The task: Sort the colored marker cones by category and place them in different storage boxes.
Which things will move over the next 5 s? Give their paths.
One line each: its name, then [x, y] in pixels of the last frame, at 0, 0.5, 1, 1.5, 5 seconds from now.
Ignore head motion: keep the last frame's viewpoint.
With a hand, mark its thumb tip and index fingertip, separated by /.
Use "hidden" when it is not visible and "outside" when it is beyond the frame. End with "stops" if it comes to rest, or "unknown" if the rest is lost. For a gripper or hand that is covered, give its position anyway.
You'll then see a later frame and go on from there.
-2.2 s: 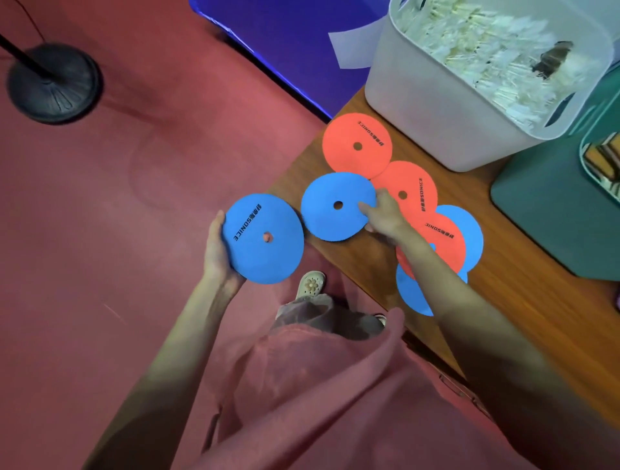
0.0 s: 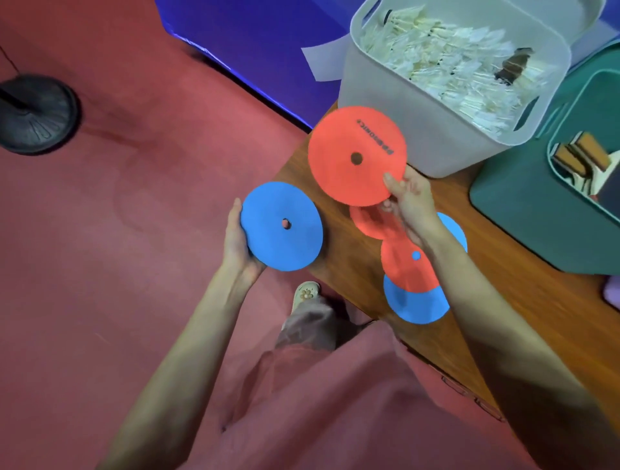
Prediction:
stack of flat marker discs: [281, 229] [335, 234] [326, 230] [317, 226] [374, 227]
red marker disc: [356, 157] [338, 227] [327, 225] [316, 224] hidden
red marker disc: [376, 218] [376, 218] [385, 215] [392, 212] hidden
red marker disc: [412, 258] [412, 258] [412, 258] [412, 258] [366, 226]
blue marker disc: [418, 298] [418, 298] [418, 298] [418, 298] [422, 286]
left hand: [244, 198]/[275, 197] [305, 191]/[337, 199] unknown
right hand: [383, 175]/[381, 174] [369, 231]/[365, 224] unknown

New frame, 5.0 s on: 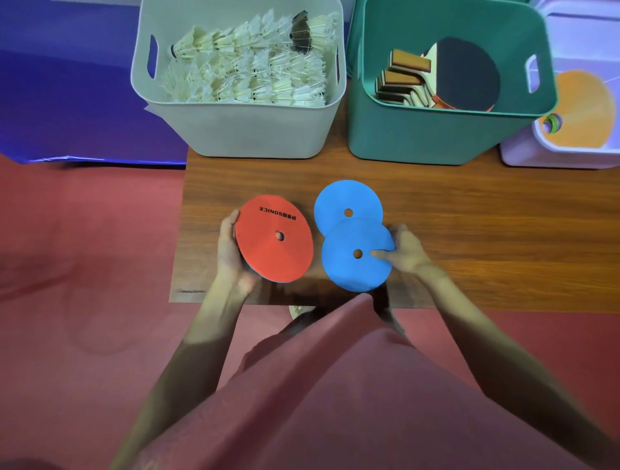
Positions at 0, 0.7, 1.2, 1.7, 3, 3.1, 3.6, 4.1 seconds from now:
stack of flat marker discs: [274, 239] [284, 239] [281, 242] [265, 238] [486, 223] [520, 222] outside outside
blue marker disc: [357, 254] [293, 231] [282, 240] [266, 236] hidden hidden hidden hidden
blue marker disc: [349, 208] [349, 208] [349, 208] [348, 213] [520, 221] [559, 221] hidden hidden
left hand: [242, 210]/[265, 210] [246, 209]/[277, 207] [248, 214]/[272, 212] [233, 211]/[251, 211] [473, 191]/[480, 192] [510, 193]/[520, 194] outside outside
right hand: [372, 253]/[385, 235] [317, 226]/[319, 207] [309, 234]/[322, 222] [358, 226]/[390, 214] [515, 222]/[507, 204] [547, 223]/[541, 205] outside outside

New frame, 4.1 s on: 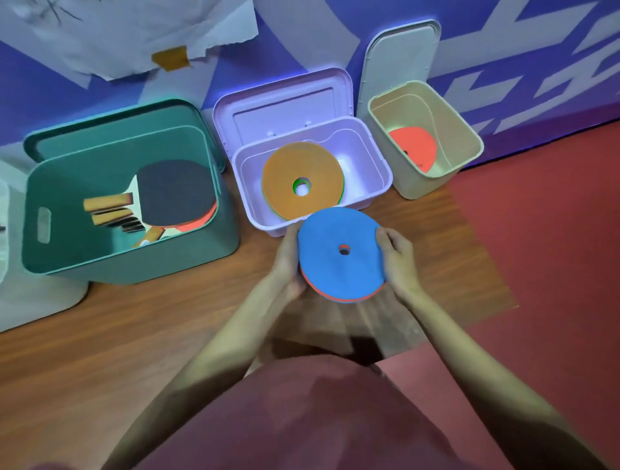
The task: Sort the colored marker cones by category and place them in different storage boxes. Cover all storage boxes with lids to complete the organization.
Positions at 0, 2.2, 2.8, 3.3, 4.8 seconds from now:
stack of flat marker discs: [343, 255] [415, 144] [424, 143] [424, 143] hidden
small pale gray lid: [399, 60] [399, 60] [399, 60] [399, 60] [438, 126]
left hand: [309, 223]/[330, 223] [398, 115]/[398, 116] [376, 116]/[367, 119] [373, 66]/[359, 68] [413, 167]/[405, 172]
right hand: [378, 233]/[368, 239] [443, 141]/[443, 143] [477, 141]/[471, 139] [450, 104]/[462, 88] [482, 152]/[469, 135]

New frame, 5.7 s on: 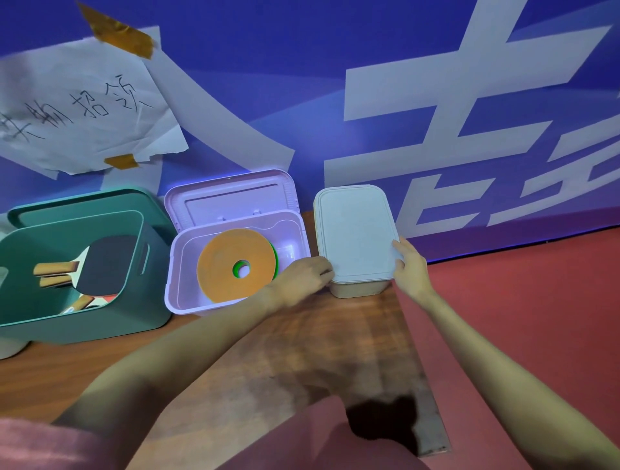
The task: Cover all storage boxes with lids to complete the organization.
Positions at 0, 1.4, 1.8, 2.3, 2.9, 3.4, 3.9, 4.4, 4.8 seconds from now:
small pale gray lid: [357, 234] [357, 239] [358, 242] [359, 240] [374, 230] stops
purple lid with handle: [232, 199] [232, 199] [232, 199] [232, 199] [232, 199] [230, 198] [225, 201] [215, 196] [229, 244]
left hand: [331, 273]/[323, 275] [333, 217]/[316, 195] [332, 217]/[317, 195] [328, 213]/[317, 196] [206, 196]/[197, 178] [188, 195]/[181, 183] [184, 195]/[189, 201] [160, 188]/[170, 184] [182, 282]/[189, 264]
right hand: [405, 263]/[391, 242] [367, 209]/[371, 190] [365, 209]/[369, 190] [364, 210]/[369, 192] [286, 194]/[295, 170] [262, 178]/[276, 165] [251, 185]/[252, 182] [245, 176]/[244, 171] [270, 271]/[268, 252]

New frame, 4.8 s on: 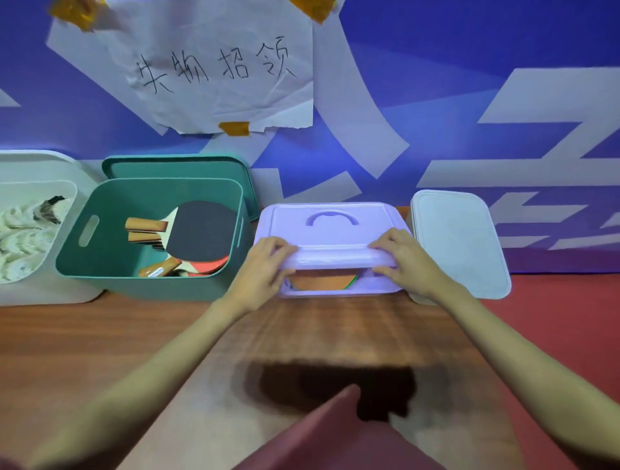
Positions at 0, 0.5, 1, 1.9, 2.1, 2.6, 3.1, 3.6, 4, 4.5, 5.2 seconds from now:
purple lid with handle: [332, 234] [332, 245] [331, 247] [349, 247] stops
green lid: [181, 170] [181, 170] [181, 170] [181, 170] [181, 170] [179, 167] [189, 179] [167, 160] [154, 183] [159, 218] [151, 227]
left hand: [291, 267]/[294, 248] [290, 293]/[293, 273] [279, 298]/[293, 280] [171, 277]/[171, 257] [114, 245]/[113, 225] [83, 176]/[81, 157] [108, 165]/[121, 167] [78, 133]/[90, 135] [52, 182]/[63, 178] [68, 266]/[64, 265] [71, 276]/[70, 274]
right hand: [376, 270]/[373, 249] [369, 293]/[368, 272] [368, 295]/[367, 279] [284, 267]/[291, 240] [239, 240]/[253, 213] [204, 179]/[220, 156] [211, 168]/[224, 181] [173, 139]/[190, 147] [159, 189]/[182, 178] [192, 268]/[196, 241] [155, 274]/[192, 263]

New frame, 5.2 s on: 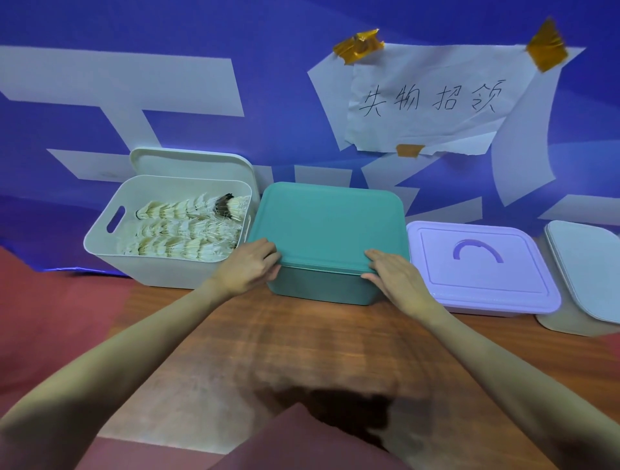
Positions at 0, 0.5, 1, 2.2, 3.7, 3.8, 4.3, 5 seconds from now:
large white lid: [194, 165] [194, 165] [194, 165] [194, 165] [156, 169] [159, 179] [162, 211] [169, 215]
left hand: [278, 261]/[271, 260] [278, 262]/[271, 260] [277, 274]/[277, 261] [132, 187]/[128, 170] [90, 152]/[101, 155] [91, 178]/[100, 177] [89, 243]/[102, 236] [101, 254]/[112, 244]
right hand: [365, 266]/[374, 262] [370, 280]/[373, 260] [363, 279]/[369, 260] [218, 197]/[238, 179] [176, 161]/[192, 159] [172, 187]/[189, 181] [185, 252]/[192, 243] [189, 260]/[199, 253]

